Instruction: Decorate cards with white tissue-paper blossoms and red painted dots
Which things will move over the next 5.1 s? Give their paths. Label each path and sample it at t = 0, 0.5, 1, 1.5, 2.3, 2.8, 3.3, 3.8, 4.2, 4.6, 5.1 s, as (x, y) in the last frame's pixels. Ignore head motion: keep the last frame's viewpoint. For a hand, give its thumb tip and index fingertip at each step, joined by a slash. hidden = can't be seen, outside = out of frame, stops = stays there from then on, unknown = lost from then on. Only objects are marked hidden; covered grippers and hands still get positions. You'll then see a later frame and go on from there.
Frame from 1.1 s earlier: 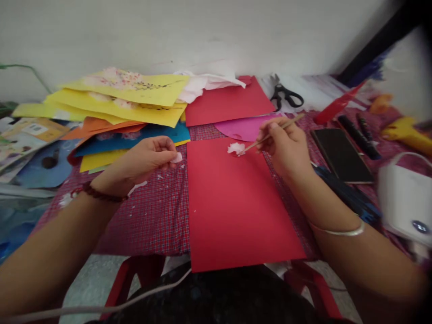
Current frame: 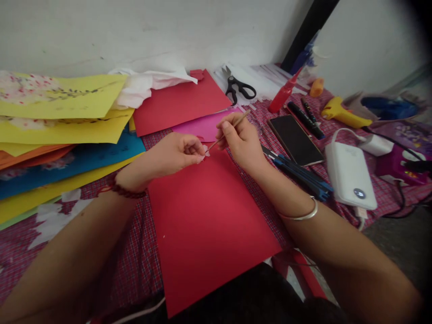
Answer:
thin wooden stick: (227, 131) (227, 133) (235, 127) (217, 141) (229, 131) (230, 133) (225, 135) (223, 134) (229, 131) (233, 129) (238, 127)
small white tissue piece: (205, 152) (213, 166) (200, 151) hidden hidden hidden hidden hidden hidden hidden hidden
small white tissue piece: hidden hidden hidden hidden hidden hidden (183, 158) (186, 164) (204, 155) stops
left hand: (206, 161)/(203, 162) (216, 164)/(206, 161) (201, 152)/(194, 153) (189, 136)/(189, 136) (66, 210)/(72, 208) (63, 197)/(65, 200) (186, 162)/(180, 161) (192, 165)/(185, 165) (206, 156)/(202, 153) (201, 154)/(199, 157) (207, 152)/(206, 158)
right hand: (219, 119)/(219, 127) (218, 119)/(216, 127) (228, 112)/(219, 122) (199, 140)/(200, 145) (227, 117)/(227, 125) (228, 115)/(229, 125) (223, 113)/(222, 128) (222, 116)/(221, 127) (231, 111)/(229, 122) (234, 104)/(230, 122) (238, 100)/(233, 119)

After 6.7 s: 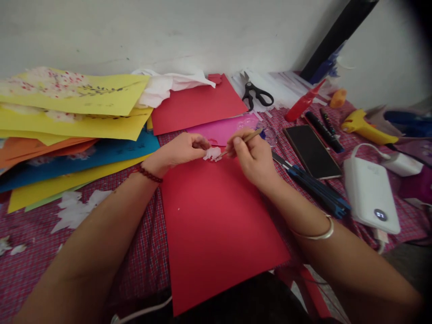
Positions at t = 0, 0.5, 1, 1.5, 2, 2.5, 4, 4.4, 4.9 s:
thin wooden stick: (240, 144) (235, 147) (240, 142) (246, 140) (246, 148) (242, 150) (243, 138) (239, 145) (230, 153)
small white tissue piece: hidden hidden hidden hidden hidden (79, 200) (211, 156) (214, 154) hidden
left hand: (207, 153)/(212, 151) (208, 150)/(212, 152) (206, 150)/(211, 151) (191, 141)/(192, 145) (75, 197)/(72, 208) (87, 197)/(74, 203) (210, 154)/(210, 157) (215, 154)/(214, 155) (204, 149)/(205, 146)
right hand: (233, 135)/(230, 145) (224, 142)/(220, 151) (231, 135)/(230, 143) (246, 126)/(244, 133) (232, 139)/(236, 141) (232, 140)/(235, 142) (239, 129)/(235, 138) (228, 140)/(225, 147) (213, 151)/(215, 155)

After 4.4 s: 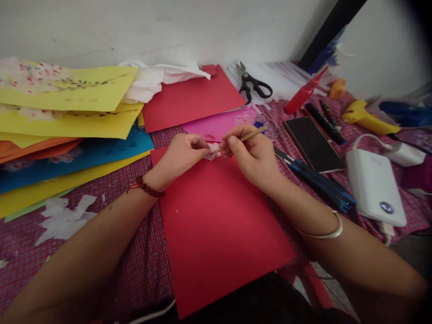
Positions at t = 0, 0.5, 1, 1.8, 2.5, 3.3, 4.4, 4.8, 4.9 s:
thin wooden stick: (239, 140) (229, 149) (246, 134) (241, 144) (240, 146) (227, 153) (248, 131) (235, 144) (233, 143)
small white tissue piece: hidden hidden hidden hidden (81, 195) (186, 139) (209, 152) stops
left hand: (213, 151)/(212, 152) (201, 146)/(201, 143) (200, 157)/(197, 155) (77, 203)/(78, 200) (92, 196)/(75, 194) (193, 142)/(190, 144) (208, 155)/(202, 150) (211, 153)/(206, 150) (212, 155)/(209, 149)
right hand: (227, 135)/(224, 144) (212, 148)/(213, 152) (240, 119)/(239, 129) (235, 129)/(232, 137) (234, 130)/(232, 137) (213, 154)/(209, 156) (240, 120)/(238, 126) (225, 137)/(221, 141) (223, 139)/(218, 142)

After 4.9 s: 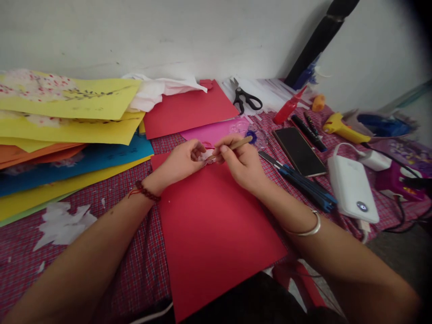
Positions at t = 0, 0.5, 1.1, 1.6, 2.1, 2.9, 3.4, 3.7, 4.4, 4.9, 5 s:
thin wooden stick: (228, 149) (221, 157) (241, 147) (238, 147) (238, 148) (233, 147) (235, 142) (237, 144) (216, 166) (235, 149) (235, 148)
small white tissue piece: hidden hidden hidden hidden (65, 199) (190, 156) (202, 162) (205, 159) hidden hidden hidden
left hand: (209, 160)/(206, 154) (194, 158)/(198, 150) (65, 174)/(52, 170) (55, 207)/(53, 216) (63, 197)/(57, 202) (194, 159)/(192, 152) (202, 161)/(202, 162) (203, 159)/(202, 160) (198, 153)/(199, 153) (189, 143)/(190, 145) (166, 141)/(167, 142)
right hand: (219, 146)/(214, 148) (210, 155)/(209, 156) (232, 140)/(231, 141) (231, 141)/(230, 142) (226, 144)/(228, 144) (223, 143)/(219, 146) (231, 131)/(229, 136) (233, 132)/(228, 139) (205, 168)/(200, 173) (234, 135)/(229, 140) (232, 138)/(228, 143)

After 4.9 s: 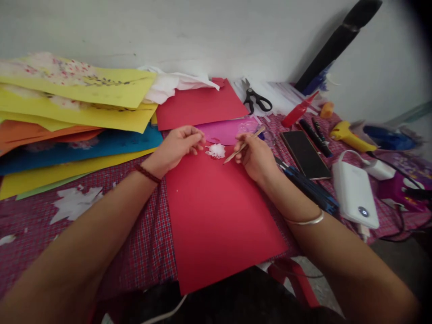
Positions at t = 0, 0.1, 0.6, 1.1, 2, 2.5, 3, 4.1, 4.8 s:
thin wooden stick: (244, 146) (244, 145) (245, 146) (244, 145) (246, 140) (245, 139) (248, 140) (253, 140) (249, 143)
small white tissue piece: hidden hidden hidden hidden (207, 136) (203, 154) hidden hidden hidden
left hand: (201, 136)/(201, 138) (180, 131)/(181, 132) (48, 202)/(50, 207) (91, 194)/(82, 203) (210, 140)/(206, 137) (205, 156)/(203, 150) unknown
right hand: (245, 132)/(240, 136) (243, 134)/(238, 139) (240, 140)/(236, 141) (239, 139)/(235, 141) (240, 131)/(238, 137) (239, 127)/(237, 137) (250, 124)/(243, 134) (253, 124)/(248, 133) (245, 137)/(243, 139)

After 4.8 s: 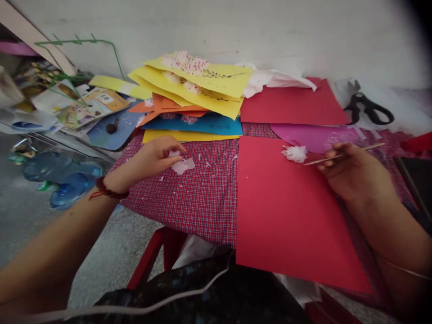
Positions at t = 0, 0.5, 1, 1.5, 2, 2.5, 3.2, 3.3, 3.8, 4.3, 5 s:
thin wooden stick: (344, 155) (343, 153) (347, 151) (347, 148) (344, 151) (353, 150) (316, 167) (318, 162) (351, 153) (343, 154) (341, 153)
small white tissue piece: hidden hidden (221, 143) (284, 142) (275, 156) (292, 154) hidden hidden hidden hidden hidden
left hand: (183, 157)/(183, 158) (194, 154)/(192, 156) (219, 144)/(217, 141) (286, 146)/(282, 139) (282, 155)/(277, 154) (288, 153)/(289, 149) (283, 149)/(289, 147) (282, 150)/(288, 148) (243, 128)/(244, 122) (172, 147)/(170, 153) (251, 150)/(245, 152)
right hand: (340, 147)/(338, 148) (335, 145)/(335, 147) (336, 145)/(341, 143) (328, 145)/(329, 146) (332, 142)/(331, 145) (348, 139)/(346, 143) (304, 162)/(295, 164) (313, 158)/(305, 160) (340, 145)/(336, 145) (334, 149)/(330, 146) (342, 142)/(339, 143)

